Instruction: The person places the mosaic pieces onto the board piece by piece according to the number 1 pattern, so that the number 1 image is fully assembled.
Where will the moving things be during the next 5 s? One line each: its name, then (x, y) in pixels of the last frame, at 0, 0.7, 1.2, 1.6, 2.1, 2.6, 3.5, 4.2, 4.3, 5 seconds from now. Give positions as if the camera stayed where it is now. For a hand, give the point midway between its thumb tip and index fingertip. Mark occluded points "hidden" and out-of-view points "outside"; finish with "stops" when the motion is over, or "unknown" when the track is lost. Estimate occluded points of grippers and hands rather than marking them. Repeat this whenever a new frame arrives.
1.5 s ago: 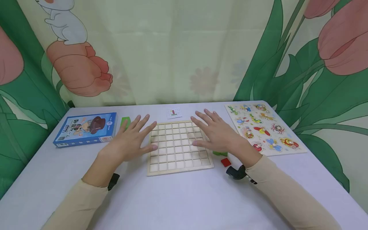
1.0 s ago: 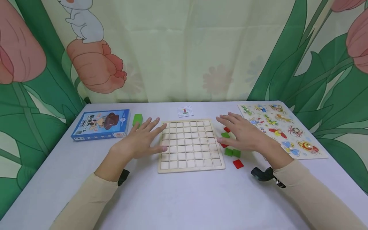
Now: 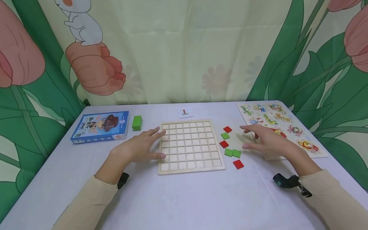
yellow square tile: hidden (252, 146) (251, 146) (245, 141) (239, 135) (226, 130) (204, 118) (188, 121) (187, 122) (180, 128)
right hand: (244, 138) (252, 148) (252, 148) (248, 144) (241, 136) (229, 130) (206, 120) (189, 123) (188, 123) (181, 130)

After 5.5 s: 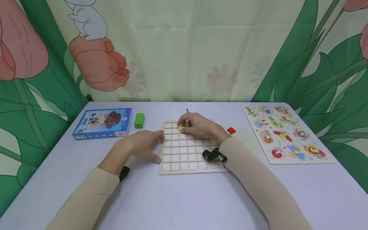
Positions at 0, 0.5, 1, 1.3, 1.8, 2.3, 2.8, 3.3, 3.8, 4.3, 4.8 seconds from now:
right hand: (181, 129) (183, 130) (183, 130) (185, 131) (197, 133) (212, 136) (226, 145) (236, 153) (242, 161) (243, 167) (243, 161)

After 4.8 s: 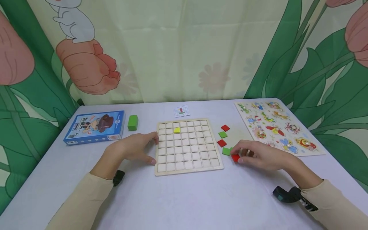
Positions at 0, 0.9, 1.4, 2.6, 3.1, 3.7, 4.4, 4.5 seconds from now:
red square tile: (236, 158) (225, 139) (213, 130) (189, 122) (185, 126) (184, 130) stops
right hand: (237, 158) (228, 140) (216, 132) (190, 123) (185, 127) (184, 129) (179, 130) (179, 128)

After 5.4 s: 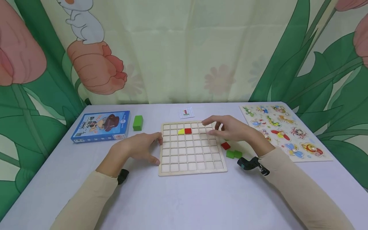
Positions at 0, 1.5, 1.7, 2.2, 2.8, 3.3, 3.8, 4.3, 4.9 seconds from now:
red square tile: hidden (232, 132) (233, 133) (236, 132) (232, 128) (225, 125) (215, 123) (207, 120) (192, 124)
right hand: (207, 130) (233, 133) (235, 134) (238, 132) (234, 129) (227, 126) (218, 124) (208, 121) (194, 125)

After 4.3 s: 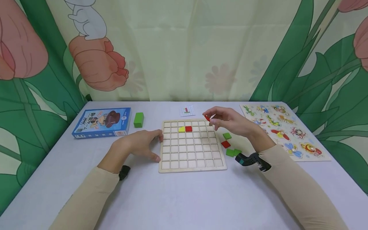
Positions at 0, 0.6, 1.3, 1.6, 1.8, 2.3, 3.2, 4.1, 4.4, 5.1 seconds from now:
red square tile: (208, 118) (193, 122) (189, 131) (189, 135) stops
right hand: (209, 120) (195, 123) (190, 132) (190, 135) (190, 135) (193, 132) (206, 135) (223, 139) (227, 140) (228, 142)

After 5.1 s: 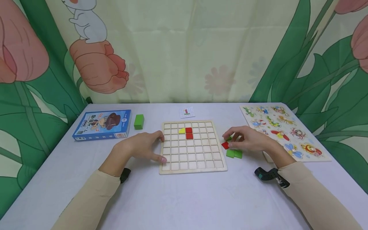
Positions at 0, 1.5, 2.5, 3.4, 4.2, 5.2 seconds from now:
red square tile: (226, 145) (233, 139) (232, 129) (215, 124) (194, 133) (190, 142)
right hand: (228, 143) (236, 141) (236, 131) (217, 126) (195, 135) (191, 142)

